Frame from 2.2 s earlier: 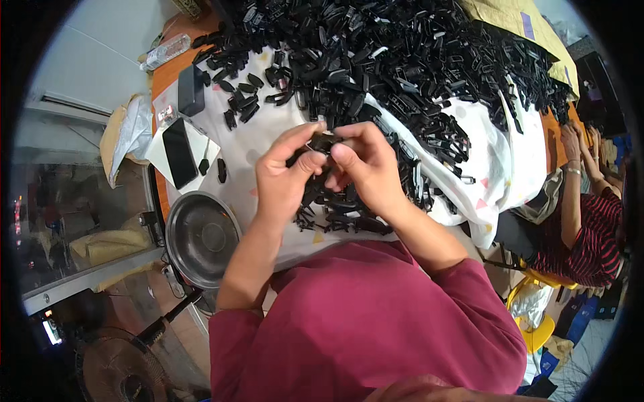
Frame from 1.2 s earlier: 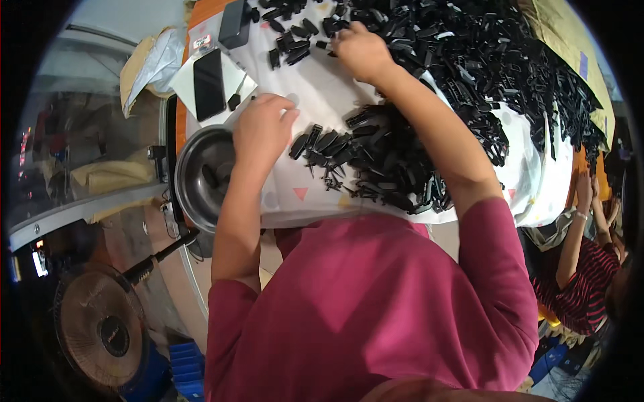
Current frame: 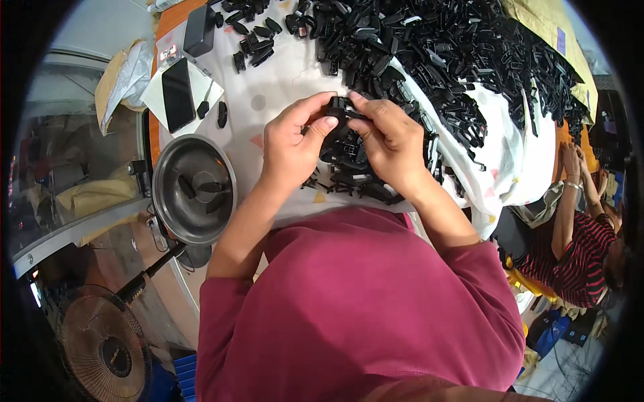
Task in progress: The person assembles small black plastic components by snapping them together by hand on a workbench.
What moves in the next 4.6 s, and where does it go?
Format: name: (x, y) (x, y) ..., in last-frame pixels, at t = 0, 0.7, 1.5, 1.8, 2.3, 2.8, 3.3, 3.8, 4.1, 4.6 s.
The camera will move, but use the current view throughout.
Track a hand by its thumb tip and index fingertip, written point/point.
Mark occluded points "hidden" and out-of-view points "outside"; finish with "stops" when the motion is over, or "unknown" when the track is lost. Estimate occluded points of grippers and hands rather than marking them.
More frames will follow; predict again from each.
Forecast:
black plastic clip cover: (336, 111) (275, 119) (295, 111) (303, 107) (294, 116) hidden hidden hidden hidden hidden
black plastic clip: hidden hidden (355, 80) (337, 93) (338, 98) (342, 110) (287, 108) hidden hidden hidden
black plastic clip cover: hidden hidden hidden hidden hidden hidden hidden (315, 104) (327, 86) (346, 97)
black plastic clip frame: hidden hidden hidden hidden hidden hidden hidden (360, 71) (359, 86) (366, 99)
left hand: (332, 119)/(331, 96) (279, 107)/(284, 99) (346, 103)/(335, 78) (335, 106)/(320, 96) (333, 111)/(325, 91) (336, 104)/(342, 95) (288, 82)/(290, 77) (318, 120)/(307, 111) (349, 103)/(322, 93) (345, 112)/(334, 98)
right hand: (356, 124)/(353, 100) (363, 84)/(356, 62) (340, 86)/(355, 80) (354, 90)/(364, 89) (360, 106)/(356, 84) (349, 121)/(355, 97) (371, 34)/(363, 17) (363, 82)/(362, 58) (359, 94)/(351, 73) (368, 107)/(363, 82)

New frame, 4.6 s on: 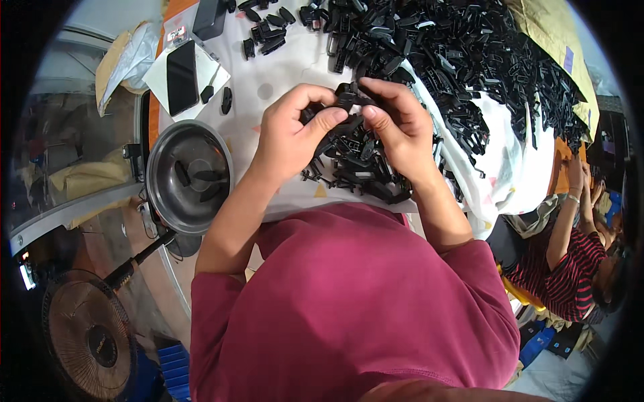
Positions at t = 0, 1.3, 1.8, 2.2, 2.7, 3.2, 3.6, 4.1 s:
black plastic clip cover: (344, 97) (350, 111) (338, 109) (300, 95) hidden hidden hidden hidden
black plastic clip frame: (364, 99) (362, 112) (342, 113) (303, 99) hidden hidden hidden hidden
black plastic clip: hidden hidden hidden hidden hidden (366, 97) (339, 103) (340, 102)
left hand: (343, 112)/(332, 99) (347, 125)/(339, 101) (317, 106)/(324, 94) (277, 91)/(284, 82) (307, 147)/(305, 135) (308, 147)/(299, 141) (322, 103)/(326, 97) (330, 115)/(326, 93)
right hand: (366, 108)/(361, 83) (368, 126)/(366, 103) (338, 123)/(342, 101) (305, 110)/(305, 96) (360, 60)/(366, 43) (358, 106)/(362, 89) (341, 111)/(343, 90) (361, 114)/(360, 87)

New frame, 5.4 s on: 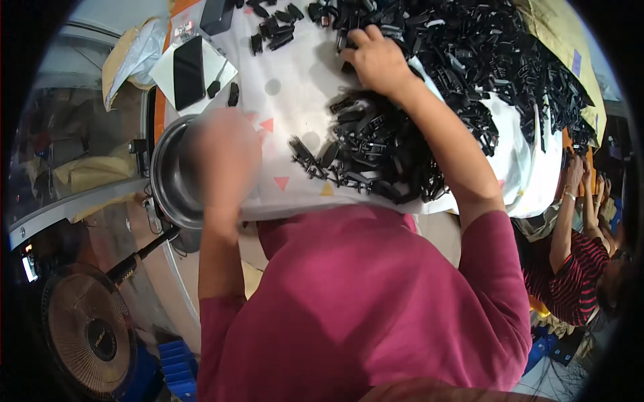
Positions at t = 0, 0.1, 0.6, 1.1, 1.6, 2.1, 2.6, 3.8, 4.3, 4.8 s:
black plastic clip cover: hidden hidden (300, 92) (294, 84) (328, 110) (347, 125) hidden (303, 94) hidden hidden
black plastic clip frame: hidden hidden hidden (325, 50) (344, 113) (350, 129) hidden hidden hidden hidden
black plastic clip cover: hidden hidden hidden hidden (342, 68) (342, 68) (338, 72) (339, 79) (349, 91) (343, 104)
left hand: (263, 135)/(255, 121) (304, 124)/(306, 112) (292, 105)/(303, 96) (303, 96)/(296, 66) (320, 120)/(315, 94) (327, 121)/(331, 104) (333, 83)/(324, 72) (343, 92)/(339, 72) (348, 100)/(343, 76) (323, 99)/(333, 92)
right hand: (359, 63)/(347, 56) (354, 66)/(343, 57) (339, 49)/(339, 46) (333, 60)/(316, 40) (366, 119)/(347, 93) (348, 137)/(351, 126) (376, 39)/(374, 35) (373, 95)/(359, 61) (380, 109)/(372, 85) (347, 113)/(349, 103)

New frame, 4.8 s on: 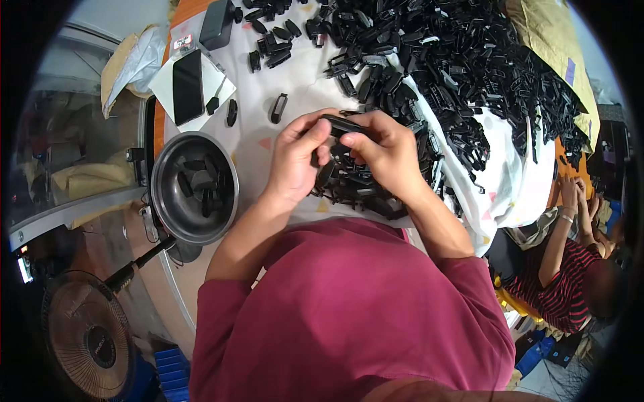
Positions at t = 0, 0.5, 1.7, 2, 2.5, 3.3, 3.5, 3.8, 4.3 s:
black plastic clip cover: (342, 125) (256, 109) hidden hidden hidden hidden hidden hidden hidden
black plastic clip frame: (278, 108) (278, 108) (278, 108) (278, 108) (278, 108) (274, 117) (312, 111) (378, 106) (384, 99)
black plastic clip: hidden hidden (389, 86) (370, 110) (362, 113) hidden hidden hidden hidden
left hand: (322, 119)/(332, 110) (251, 82)/(258, 86) (368, 104)/(363, 89) (366, 118)/(361, 93) (364, 125)/(360, 101) (199, 166)/(193, 156) (234, 138)/(220, 121) (335, 76)/(325, 70) (366, 110)/(349, 88)
right hand: (345, 132)/(347, 122) (340, 62)/(333, 53) (398, 86)/(387, 67) (389, 117)/(392, 91) (378, 130)/(380, 107) (286, 128)/(274, 113) (298, 119)/(289, 106) (365, 103)/(369, 99) (393, 94)/(386, 85)

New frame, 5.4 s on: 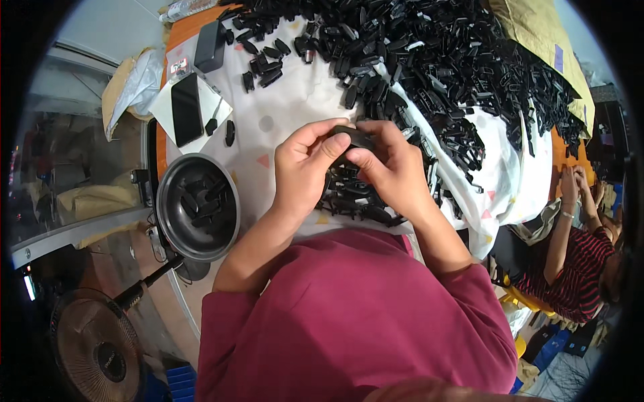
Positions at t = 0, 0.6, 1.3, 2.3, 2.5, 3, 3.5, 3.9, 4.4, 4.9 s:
black plastic clip cover: hidden (347, 128) (300, 117) (332, 127) (333, 130) (342, 135) hidden hidden hidden hidden
black plastic clip cover: hidden hidden hidden hidden hidden hidden (272, 74) (325, 90) (341, 113) (352, 111)
black plastic clip frame: hidden hidden hidden hidden hidden hidden (317, 72) (354, 74) (363, 111) (358, 118)
left hand: (345, 140)/(347, 123) (346, 132)/(344, 124) (295, 122)/(293, 113) (334, 140)/(328, 117) (333, 142)/(326, 116) (321, 129)/(330, 120) (276, 85)/(269, 77) (316, 94)/(316, 77) (333, 124)/(338, 98) (350, 124)/(347, 98)
right hand: (356, 150)/(365, 137) (346, 86)/(347, 85) (331, 88)/(323, 79) (370, 142)/(354, 120) (371, 146)/(352, 127) (342, 150)/(344, 135) (322, 78)/(326, 73) (367, 71)/(360, 57) (373, 122)/(368, 94) (368, 135)/(364, 115)

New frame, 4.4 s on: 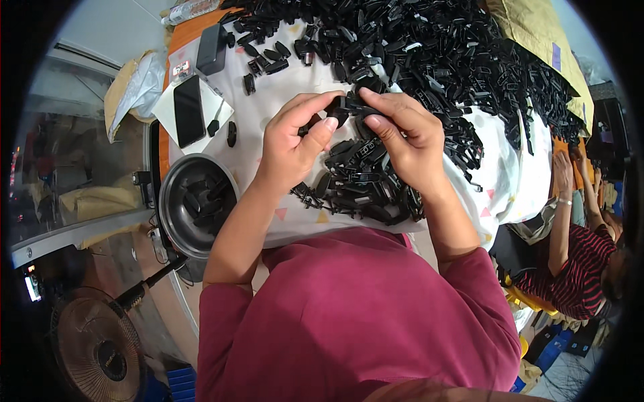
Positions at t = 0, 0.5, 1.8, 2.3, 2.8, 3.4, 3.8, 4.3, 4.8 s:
black plastic clip cover: hidden hidden hidden (270, 112) (296, 105) (323, 118) (293, 97) hidden hidden
black plastic clip frame: hidden hidden hidden hidden (318, 93) (332, 122) (298, 99) hidden hidden
black plastic clip cover: hidden hidden hidden hidden hidden hidden hidden (257, 68) (314, 103)
black plastic clip frame: hidden hidden hidden hidden hidden hidden hidden (316, 58) (338, 90)
left hand: (331, 121)/(337, 96) (348, 120)/(345, 96) (254, 85)/(248, 85) (271, 113)/(266, 106) (300, 117)/(292, 94) (320, 129)/(320, 108) (274, 86)/(277, 79) (258, 69)/(252, 75) (303, 100)/(304, 89)
right hand: (370, 118)/(365, 91) (366, 132)/(361, 112) (336, 64)/(339, 55) (321, 60)/(333, 55) (330, 99)/(317, 78) (346, 135)/(334, 110) (312, 92)/(319, 89) (315, 66)/(313, 50) (346, 74)/(340, 79)

